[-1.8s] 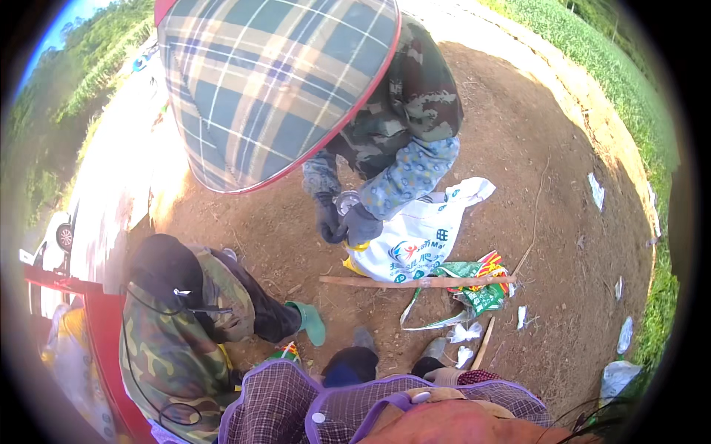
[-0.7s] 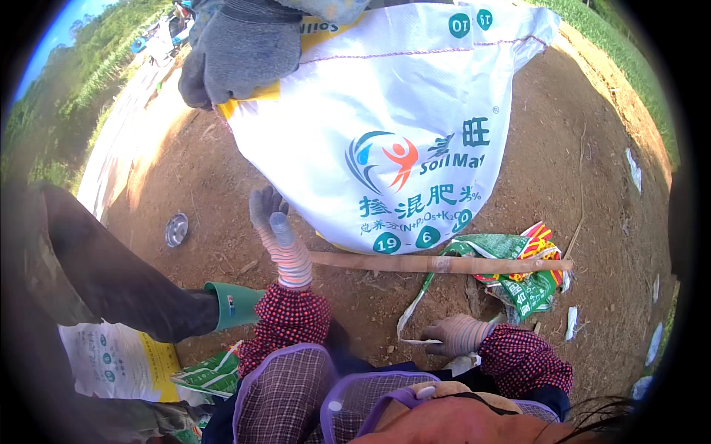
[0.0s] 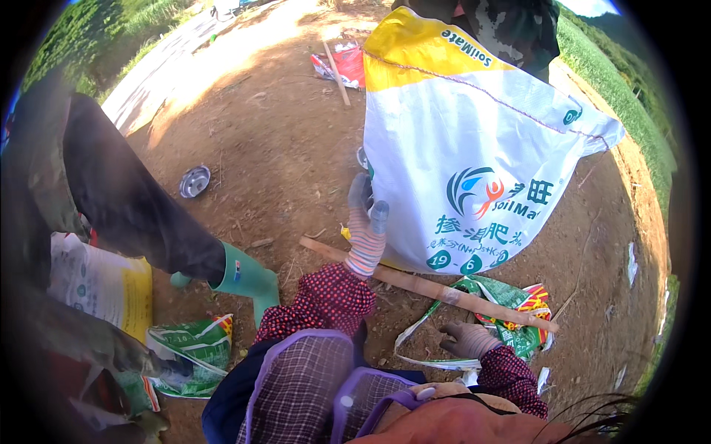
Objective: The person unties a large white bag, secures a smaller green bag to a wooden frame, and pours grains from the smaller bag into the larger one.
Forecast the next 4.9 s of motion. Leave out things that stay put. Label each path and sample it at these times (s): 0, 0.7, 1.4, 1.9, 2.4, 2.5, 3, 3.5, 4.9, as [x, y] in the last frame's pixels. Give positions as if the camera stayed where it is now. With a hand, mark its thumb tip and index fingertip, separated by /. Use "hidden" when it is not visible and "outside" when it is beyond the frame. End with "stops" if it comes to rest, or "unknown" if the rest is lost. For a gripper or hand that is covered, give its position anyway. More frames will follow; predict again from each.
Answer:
large white and yellow fertilizer sack: [461, 155] [471, 167] [470, 164] [474, 168] [475, 168] [475, 169] [476, 169] [479, 172] [475, 165]
left hand: [386, 204]/[363, 176] [380, 201]/[362, 175] [378, 194]/[375, 177] [403, 207]/[368, 172] [403, 209]/[372, 174] [404, 211]/[373, 175] [407, 210]/[378, 178] [412, 216]/[384, 178] [401, 209]/[375, 180]
right hand: [444, 345]/[447, 331] [447, 335]/[450, 325] [444, 332]/[446, 321] [441, 332]/[442, 320] [439, 330]/[441, 319] [439, 331]/[441, 320] [440, 330]/[441, 318] [432, 335]/[434, 319] [436, 335]/[437, 318]

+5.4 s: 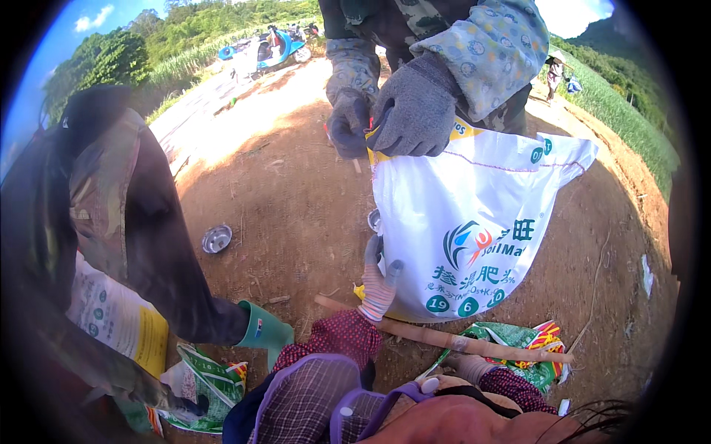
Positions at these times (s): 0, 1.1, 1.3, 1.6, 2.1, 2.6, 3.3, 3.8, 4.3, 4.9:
large white and yellow fertilizer sack: [461, 216] [461, 214] [465, 215] [465, 219] [465, 219] [466, 212] [463, 219] [442, 216] [465, 211] [461, 228]
thin pink and white stitching string: [478, 164] [478, 164] [478, 164] [478, 164] [478, 164] [478, 164] [478, 164] [478, 164] [478, 164] [473, 182]
left hand: [403, 261]/[375, 236] [409, 264]/[384, 234] [411, 264]/[386, 234] [412, 262]/[384, 234] [412, 262]/[387, 232] [414, 262]/[386, 237] [400, 176]/[376, 155] [377, 154]/[393, 143] [357, 163]/[380, 154] [413, 229]/[406, 215]
right hand: [445, 375]/[444, 363] [440, 361]/[439, 355] [441, 368]/[440, 364] [441, 370]/[440, 365] [441, 367]/[441, 360] [439, 365]/[439, 358] [440, 361]/[440, 356] [455, 234]/[449, 220] [394, 223]/[395, 200] [434, 258]/[441, 246]

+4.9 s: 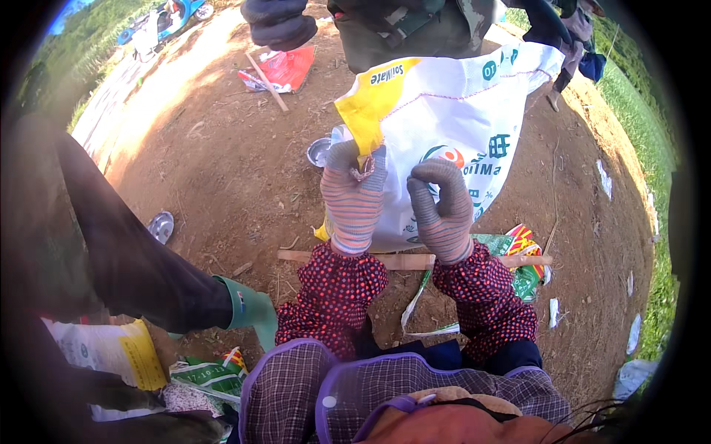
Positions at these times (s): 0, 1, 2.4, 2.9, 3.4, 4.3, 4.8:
large white and yellow fertilizer sack: [431, 150] [413, 155] [411, 158] [415, 159] [415, 160] [418, 163] [430, 172]
thin pink and white stitching string: [428, 97] [408, 172] [433, 116] [442, 120] [410, 201] [343, 152] [343, 142]
left hand: [374, 161]/[363, 146] [319, 156]/[325, 149] [425, 231]/[426, 196] [425, 229]/[415, 206] [394, 204]/[394, 203] [251, 151]/[261, 176] [113, 141]/[123, 145]
right hand: [408, 189]/[416, 174] [462, 207]/[463, 201] [422, 225]/[446, 195] [455, 216]/[431, 194] [451, 220]/[435, 200] [446, 240]/[442, 241] [552, 236]/[548, 239]

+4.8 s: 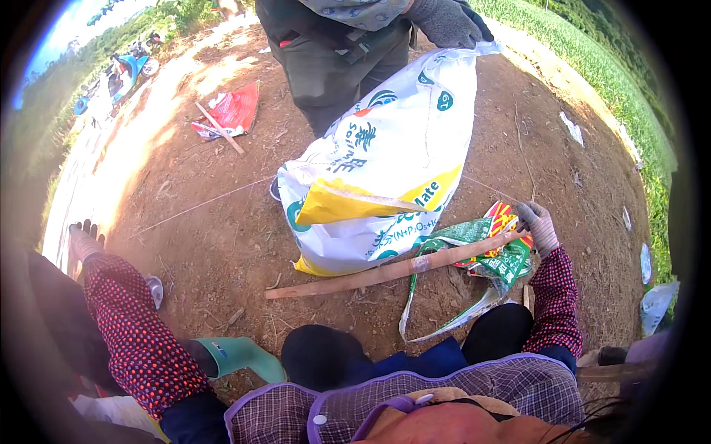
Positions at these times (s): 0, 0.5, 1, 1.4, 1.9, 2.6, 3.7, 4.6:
large white and yellow fertilizer sack: [378, 178] [385, 162] [405, 183] [405, 183] [405, 183] [405, 183] [417, 184] [397, 195]
thin pink and white stitching string: [272, 179] [419, 200] [328, 128] [339, 110] [434, 90] [406, 83] [468, 149] [444, 157]
left hand: [71, 223]/[82, 224] [404, 206]/[386, 174] [94, 179]/[89, 180] [214, 34]/[207, 26] [335, 37]/[381, 45] [74, 145]/[83, 158] [447, 154]/[419, 153] [416, 102]/[420, 113]
right hand: [521, 207]/[518, 210] [412, 206]/[404, 197] [553, 170]/[546, 177] [497, 142]/[490, 107] [521, 100]/[497, 89] [571, 157]/[565, 165] [517, 118]/[498, 110] [470, 172]/[460, 177]

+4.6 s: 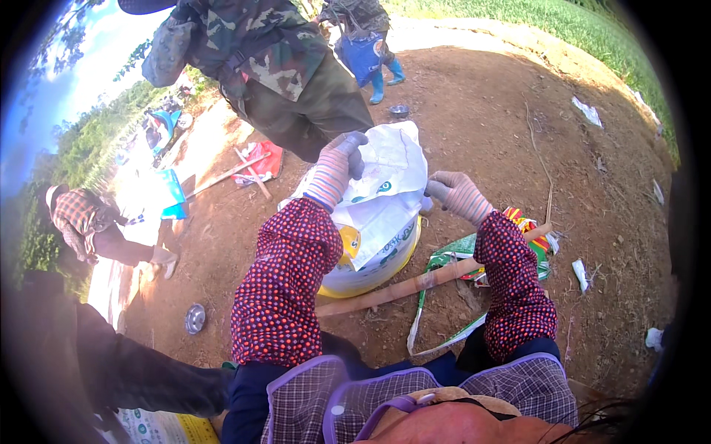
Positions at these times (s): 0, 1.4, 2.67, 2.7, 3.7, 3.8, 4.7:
large white and yellow fertilizer sack: [372, 216] [354, 203] stops
thin pink and white stitching string: [400, 178] [396, 166] [389, 270] [386, 252] [375, 251] [377, 254] [396, 281]
left hand: [362, 139]/[369, 146] [337, 165]/[324, 165] [394, 264]/[411, 268] [388, 258]/[401, 263] [376, 253]/[372, 241] [369, 250]/[364, 237] [409, 296]/[418, 265]
right hand: [427, 185]/[425, 192] [480, 164]/[487, 171] [422, 215]/[418, 213] [430, 205]/[426, 209] [371, 295]/[351, 248] [363, 317]/[352, 280] [393, 282]/[387, 273]

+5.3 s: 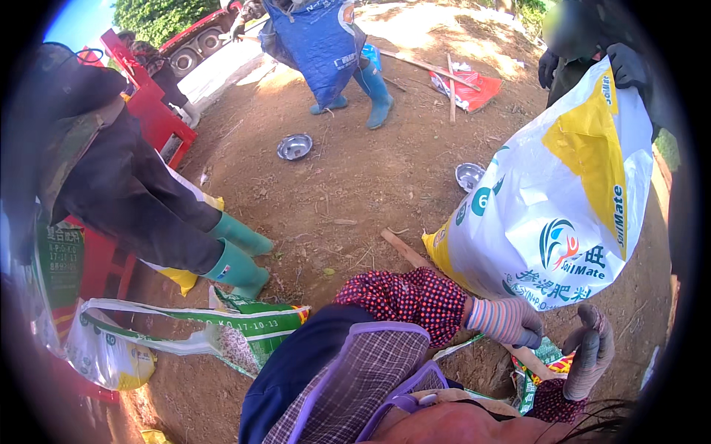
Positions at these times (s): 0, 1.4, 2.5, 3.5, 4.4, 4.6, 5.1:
large white and yellow fertilizer sack: [544, 205] [544, 205] [544, 205] [544, 205] [542, 245] [536, 245] [532, 247]
thin pink and white stitching string: [561, 327] [552, 355] [540, 316] [525, 327] hidden hidden outside
left hand: [533, 347]/[532, 343] [537, 333]/[535, 333] [533, 328]/[544, 308] [518, 324]/[515, 326] [519, 259]/[522, 253] [517, 271]/[519, 264] [483, 301]/[483, 302]
right hand: [593, 329]/[583, 322] [552, 350]/[534, 347] [548, 320]/[526, 319] [518, 339]/[535, 311] [553, 414]/[556, 414] [510, 400]/[514, 396] unknown

